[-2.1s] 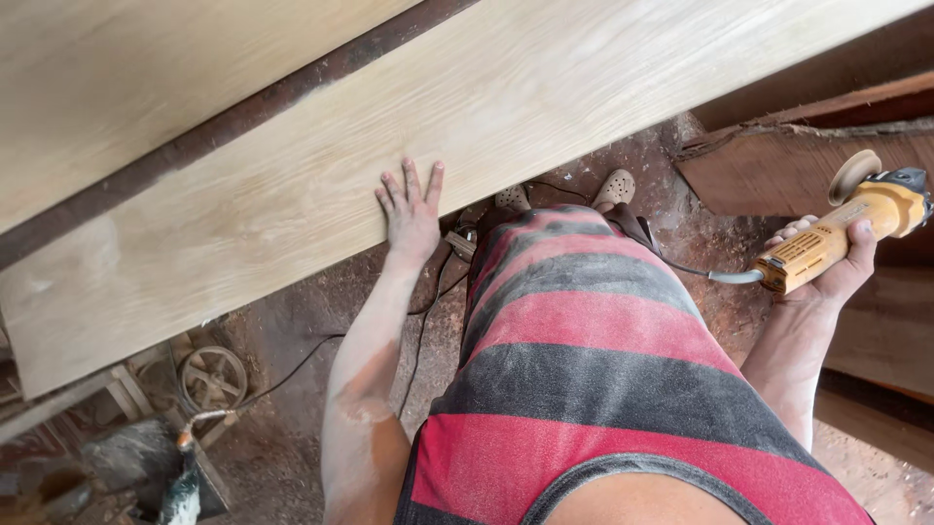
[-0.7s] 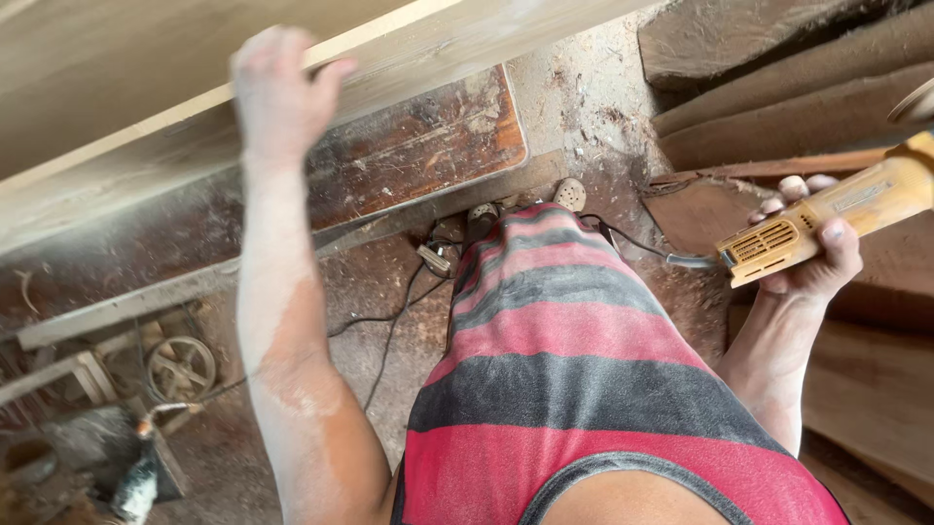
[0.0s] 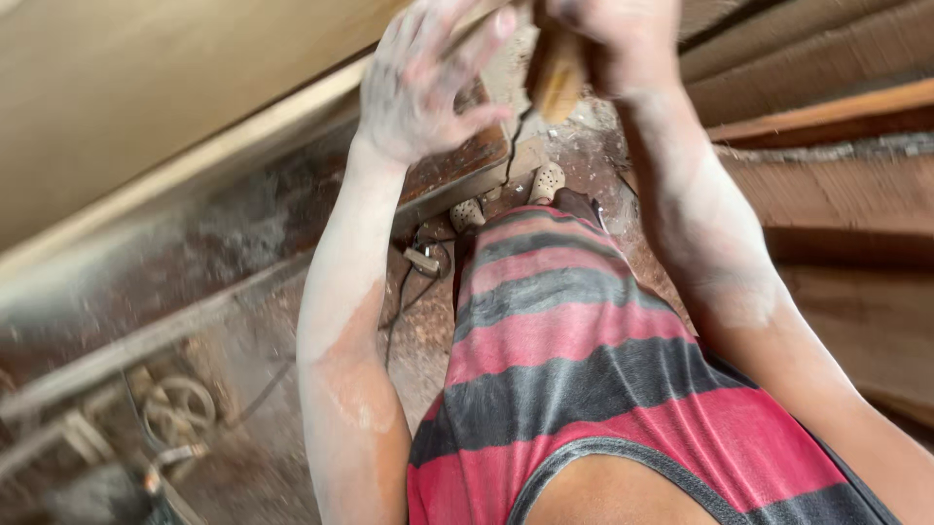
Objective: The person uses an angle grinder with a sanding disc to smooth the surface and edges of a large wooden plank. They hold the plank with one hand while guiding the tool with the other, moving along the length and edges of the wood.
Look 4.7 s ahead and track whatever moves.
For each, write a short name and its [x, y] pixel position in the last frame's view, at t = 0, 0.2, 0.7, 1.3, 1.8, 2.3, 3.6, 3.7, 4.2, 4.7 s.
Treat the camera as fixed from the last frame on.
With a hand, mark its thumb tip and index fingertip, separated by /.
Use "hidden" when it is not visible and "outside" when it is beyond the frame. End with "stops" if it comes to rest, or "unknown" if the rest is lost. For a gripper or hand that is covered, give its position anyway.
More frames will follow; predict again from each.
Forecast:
yellow angle grinder with sanding disc: [563, 36] [540, 8] outside [890, 141] [592, 204] [682, 158] outside outside outside [820, 95]
long pale wooden plank: [270, 146] [258, 151] [260, 175] [280, 188] [275, 201] [281, 200] [309, 189] [309, 189] [301, 202] [270, 198]
left hand: [509, 110]/[503, 29] [511, 128]/[543, 84] [485, 113]/[467, 34] [400, 122]/[346, 117] [411, 136]/[381, 128] [419, 142]/[379, 139] [391, 150]/[353, 165] [392, 149]/[353, 165] [390, 152]/[354, 165] [412, 122]/[367, 118]
right hand: [570, 6]/[563, 2] [518, 3]/outside [535, 28]/outside [820, 203]/[817, 156] [589, 268]/[587, 222] [650, 220]/[658, 177] outside outside [895, 102]/[895, 69] [784, 147]/[780, 127]

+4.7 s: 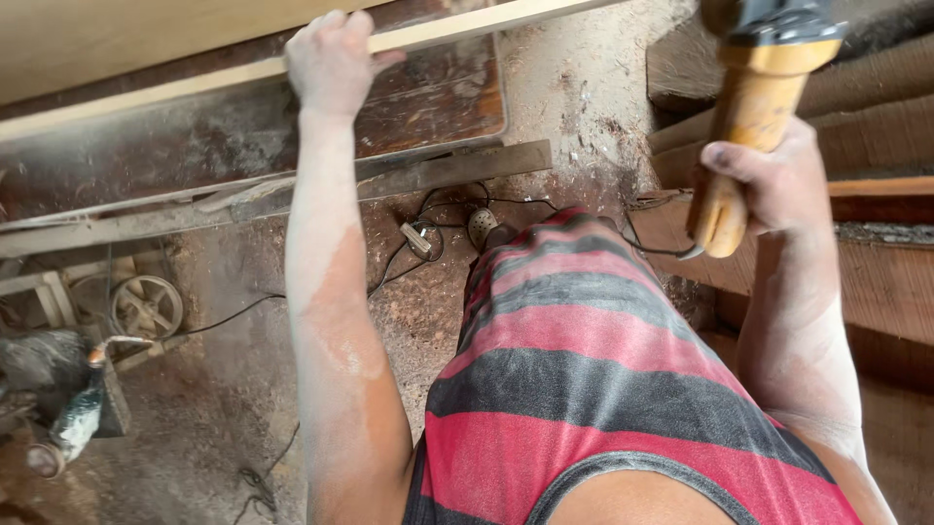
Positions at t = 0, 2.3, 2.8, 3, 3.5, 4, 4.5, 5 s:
yellow angle grinder with sanding disc: [756, 105] hidden [859, 203] [869, 152] outside [932, 12] [869, 46] outside
long pale wooden plank: [255, 88] [288, 52] [335, 35] [439, 19] outside outside stops
left hand: [404, 59]/[362, 41] [371, 51]/[336, 16] [348, 37]/[292, 7] [469, 9]/outside outside outside outside outside
right hand: [716, 149]/[720, 133] [767, 178]/[772, 169] [822, 223]/[817, 202] [845, 183]/[823, 158] outside/[882, 54] outside/[886, 27] [888, 72]/[826, 71] outside/[915, 19]

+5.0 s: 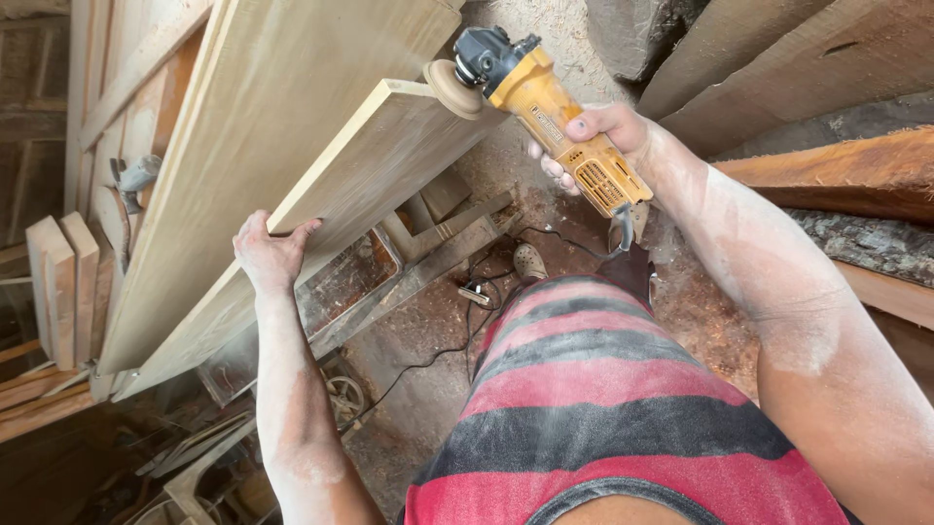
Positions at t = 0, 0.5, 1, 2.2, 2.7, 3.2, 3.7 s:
yellow angle grinder with sanding disc: [550, 114] [543, 118] [570, 131] [590, 142] [597, 148] [575, 140] [537, 125]
long pale wooden plank: [299, 226] [288, 236] [283, 243] [311, 223] [314, 225] [310, 226] [292, 249]
right hand: [571, 127]/[524, 147] [581, 144]/[517, 127] [597, 147]/[558, 165] [612, 157]/[573, 173] [614, 156]/[579, 172] [603, 159]/[560, 177] [577, 148]/[528, 170]

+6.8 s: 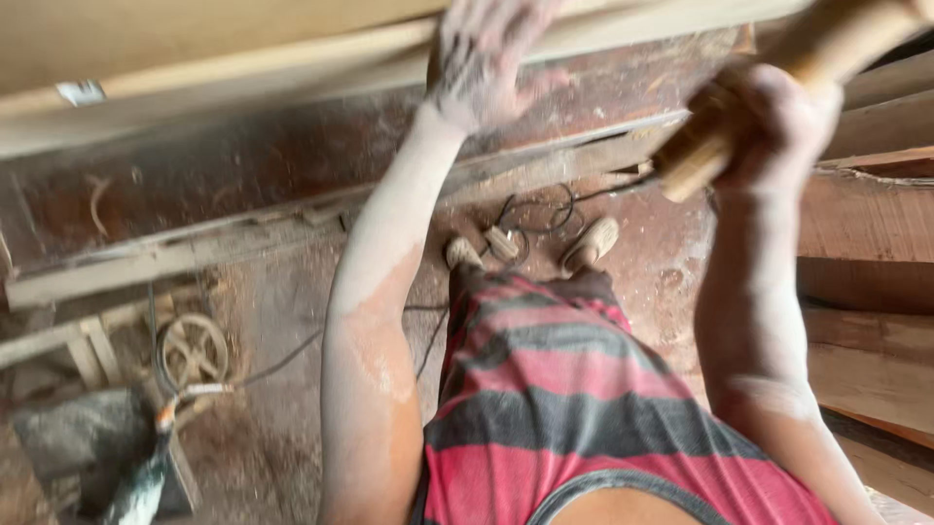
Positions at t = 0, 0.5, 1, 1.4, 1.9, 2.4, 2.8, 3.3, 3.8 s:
yellow angle grinder with sanding disc: [810, 58] [587, 16] [624, 60] [669, 170] [584, 186] [724, 163] [635, 153] [848, 152] [743, 164]
long pale wooden plank: [336, 66] [325, 87] [313, 88] [299, 118] [302, 100] [310, 92] [320, 93] [324, 95] [336, 98]
left hand: [562, 90]/outside [547, 131]/[568, 84] [503, 82]/[533, 40] [433, 77]/[425, 81] [438, 85]/[418, 76] [451, 91]/[420, 65] [446, 95]/[417, 75] [449, 99]/[419, 76] [445, 103]/[414, 86]
right hand: [761, 68]/[747, 66] [560, 7]/[561, 17] [612, 44]/[607, 47] [630, 227]/[643, 185] [570, 246]/[577, 192] [674, 210]/[683, 183] [612, 219]/[623, 171] [800, 188]/[801, 168] [716, 216]/[722, 176]

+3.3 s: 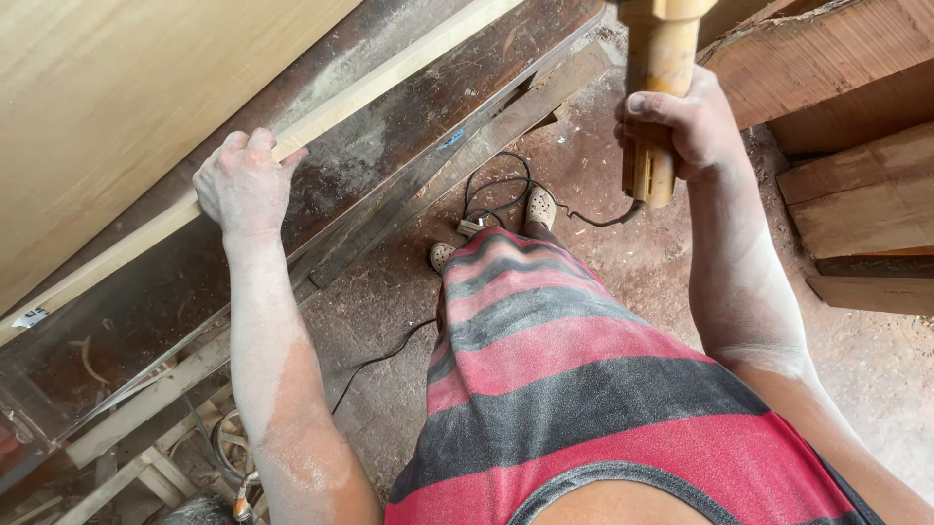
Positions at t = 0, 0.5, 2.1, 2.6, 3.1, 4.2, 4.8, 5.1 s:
yellow angle grinder with sanding disc: [660, 51] [575, 102] [674, 89] [290, 258] [129, 313] [168, 325] [126, 338] [174, 303]
long pale wooden plank: [190, 207] [201, 204] hidden hidden [156, 205] [158, 212] [136, 226] [130, 232]
right hand: [631, 104]/[632, 81] [570, 162]/[567, 119] [666, 146]/[655, 126] [296, 315]/[302, 283] [150, 369]/[157, 323] [174, 373]/[190, 336] [127, 386]/[148, 348] [176, 347]/[197, 325]

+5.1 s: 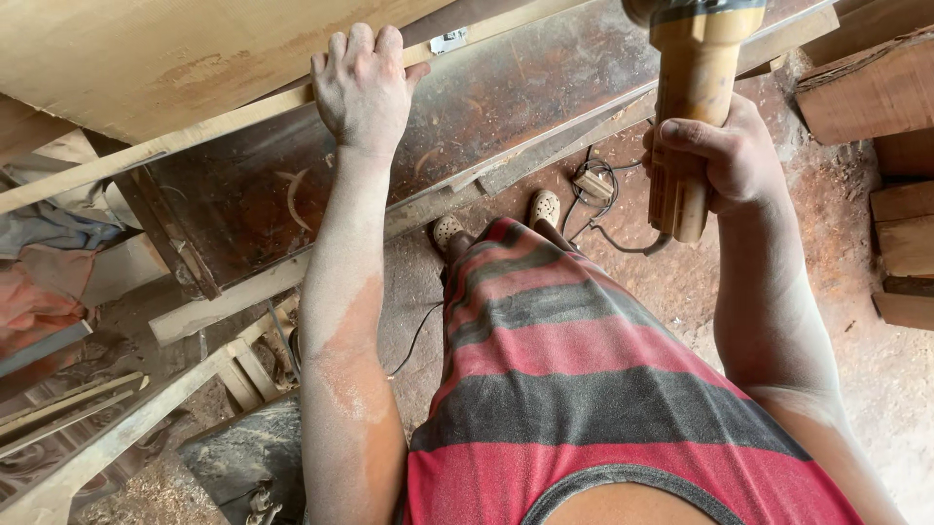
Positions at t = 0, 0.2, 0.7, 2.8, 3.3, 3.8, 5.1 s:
yellow angle grinder with sanding disc: [698, 73] [632, 93] [692, 77] [807, 96] [466, 177] [230, 197] [414, 172]
long pale wooden plank: [511, 22] [504, 20] [520, 24] hidden hidden hidden [271, 105]
right hand: [665, 131]/[660, 121] [608, 158]/[609, 131] [663, 136]/[665, 107] [797, 152]/[777, 131] [456, 237]/[461, 213] [239, 265]/[256, 220] [388, 221]/[406, 199]

